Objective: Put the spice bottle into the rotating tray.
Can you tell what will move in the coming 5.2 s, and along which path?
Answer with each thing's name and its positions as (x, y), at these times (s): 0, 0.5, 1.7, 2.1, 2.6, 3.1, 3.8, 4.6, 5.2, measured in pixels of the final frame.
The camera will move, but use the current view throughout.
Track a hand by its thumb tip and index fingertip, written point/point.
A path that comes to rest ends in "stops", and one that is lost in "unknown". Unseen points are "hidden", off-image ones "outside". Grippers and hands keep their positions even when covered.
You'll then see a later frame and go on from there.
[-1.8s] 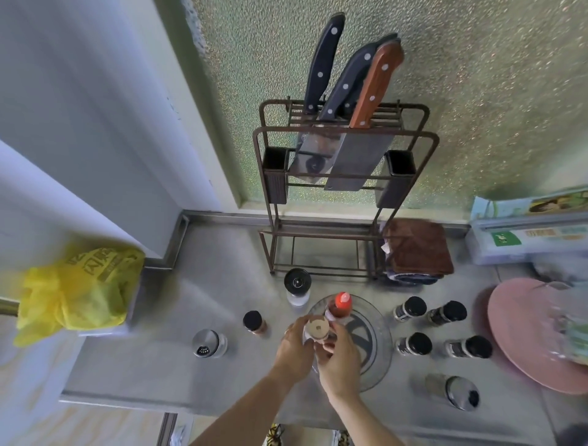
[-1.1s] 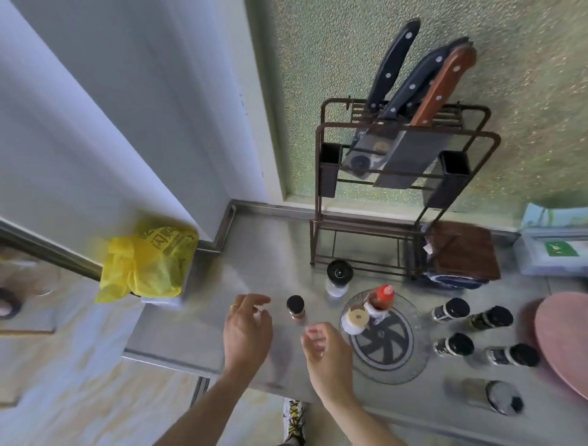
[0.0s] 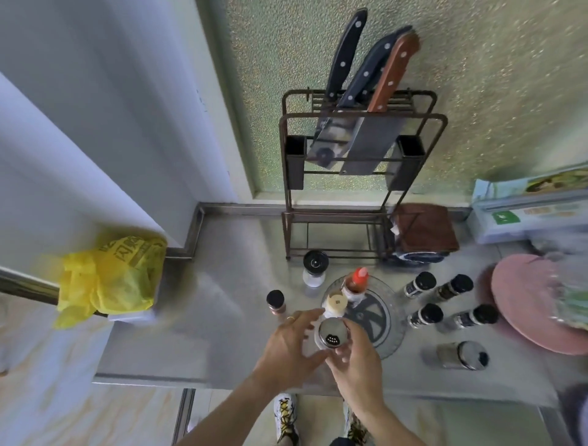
shaker with perforated silver lid: (332, 334) (344, 327) (340, 321) stops
grinder with large black top: (315, 267) (315, 267) (334, 256) (418, 276) (388, 295) (393, 293) stops
glass jar with silver lid: (463, 355) (463, 355) (463, 355) (463, 355) (463, 355) (463, 355) (451, 353) (401, 320) (402, 322)
left hand: (326, 350)/(323, 311) (326, 338)/(336, 321) (339, 265)/(346, 241) (428, 290)/(434, 257) (389, 281)/(412, 262) (433, 307)/(461, 296) (460, 378)/(457, 355) (367, 334)/(379, 317) (277, 308)/(284, 294)
right hand: (319, 353)/(333, 325) (333, 338)/(346, 315) (370, 324)/(382, 300) (397, 308)/(419, 286) (381, 309)/(395, 297) (431, 337)/(445, 324) (442, 363)/(460, 343) (398, 337)/(411, 309) (308, 319)/(313, 301)

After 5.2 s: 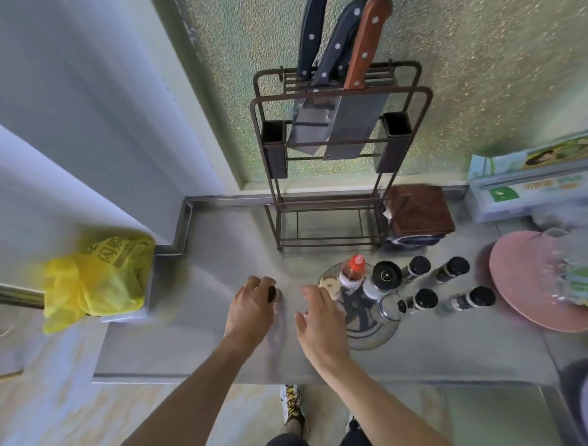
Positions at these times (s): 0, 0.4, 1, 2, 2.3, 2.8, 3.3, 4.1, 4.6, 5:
black-capped bottle of brown spice: (273, 294) (354, 300) (347, 331) (338, 329) stops
small black-capped spice bottle: (422, 301) (422, 301) (422, 301) (435, 320) (439, 327) (363, 326) (357, 331) (355, 334) stops
small black-capped spice bottle: (473, 299) (473, 299) (473, 299) (472, 298) (468, 332) (395, 340) (380, 336) stops
small black-capped spice bottle: (415, 269) (415, 269) (415, 269) (415, 269) (415, 269) (415, 269) (415, 269) (415, 269) (426, 263) (437, 256)
small black-capped spice bottle: (451, 269) (451, 269) (451, 269) (451, 269) (451, 269) (451, 269) (451, 269) (451, 269) (446, 272) (464, 264)
left hand: (265, 302)/(272, 288) (360, 314)/(358, 282) (325, 330)/(352, 314) (429, 302)/(440, 295) (447, 335)/(460, 323) (367, 350)/(376, 328) (361, 338)/(365, 325) (435, 287)/(437, 276) (429, 260)/(431, 258) (444, 255)/(454, 237)
right hand: (296, 313)/(300, 294) (344, 320)/(352, 293) (338, 344)/(347, 323) (471, 317)/(471, 295) (476, 348)/(478, 324) (402, 357)/(401, 337) (384, 358)/(384, 333) (444, 308)/(450, 285) (460, 270)/(452, 257) (470, 275)/(476, 251)

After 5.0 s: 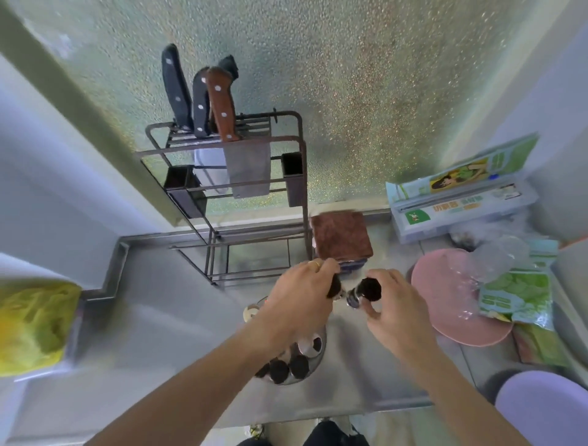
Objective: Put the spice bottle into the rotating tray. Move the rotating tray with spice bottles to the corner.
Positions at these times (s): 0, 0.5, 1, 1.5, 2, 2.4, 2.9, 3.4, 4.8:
clear round rotating tray: (294, 354) (294, 354) (294, 354) (294, 354) (294, 354) (284, 341) (283, 340) (242, 345) (149, 280)
white bottle with beige cap: (251, 314) (251, 314) (251, 314) (251, 314) (251, 314) (259, 313) (260, 311) (216, 317) (124, 257)
shaker with perforated silver lid: (249, 343) (249, 343) (249, 343) (249, 343) (249, 343) (251, 338) (251, 336) (204, 344) (114, 276)
grinder with large black top: (305, 311) (305, 311) (305, 311) (305, 311) (305, 311) (309, 317) (311, 317) (266, 322) (162, 251)
glass jar with silver lid: (310, 345) (310, 345) (310, 345) (310, 345) (310, 345) (309, 348) (309, 349) (264, 356) (162, 276)
black-capped bottle of brown spice: (263, 371) (263, 371) (263, 371) (263, 371) (263, 371) (256, 362) (256, 360) (210, 370) (119, 294)
small black-capped spice bottle: (278, 371) (278, 371) (278, 371) (278, 371) (278, 371) (279, 370) (280, 370) (238, 378) (150, 301)
small black-capped spice bottle: (299, 366) (299, 366) (299, 366) (299, 366) (299, 366) (295, 369) (294, 370) (248, 379) (148, 294)
small black-capped spice bottle: (334, 288) (265, 322) (273, 339) (274, 340) (271, 346) (272, 345) (272, 344) (227, 352) (132, 279)
small black-capped spice bottle: (365, 292) (290, 324) (284, 331) (285, 338) (288, 334) (289, 334) (289, 335) (245, 341) (147, 268)
bottle with red nozzle cap: (280, 302) (280, 302) (280, 302) (280, 302) (280, 302) (286, 303) (287, 302) (243, 306) (147, 243)
left hand: (328, 290)/(337, 271) (262, 331)/(270, 306) (266, 343)/(269, 327) (272, 347)/(272, 327) (228, 343)/(229, 318) (244, 353)/(242, 318) (244, 353)/(244, 323) (202, 354)/(204, 330) (113, 293)/(114, 283)
right hand: (362, 305)/(366, 281) (287, 337)/(282, 312) (281, 344)/(278, 328) (282, 355)/(280, 332) (327, 334)/(326, 314) (320, 334)/(318, 321) (310, 338)/(315, 330) (267, 345)/(270, 335) (177, 269)/(177, 264)

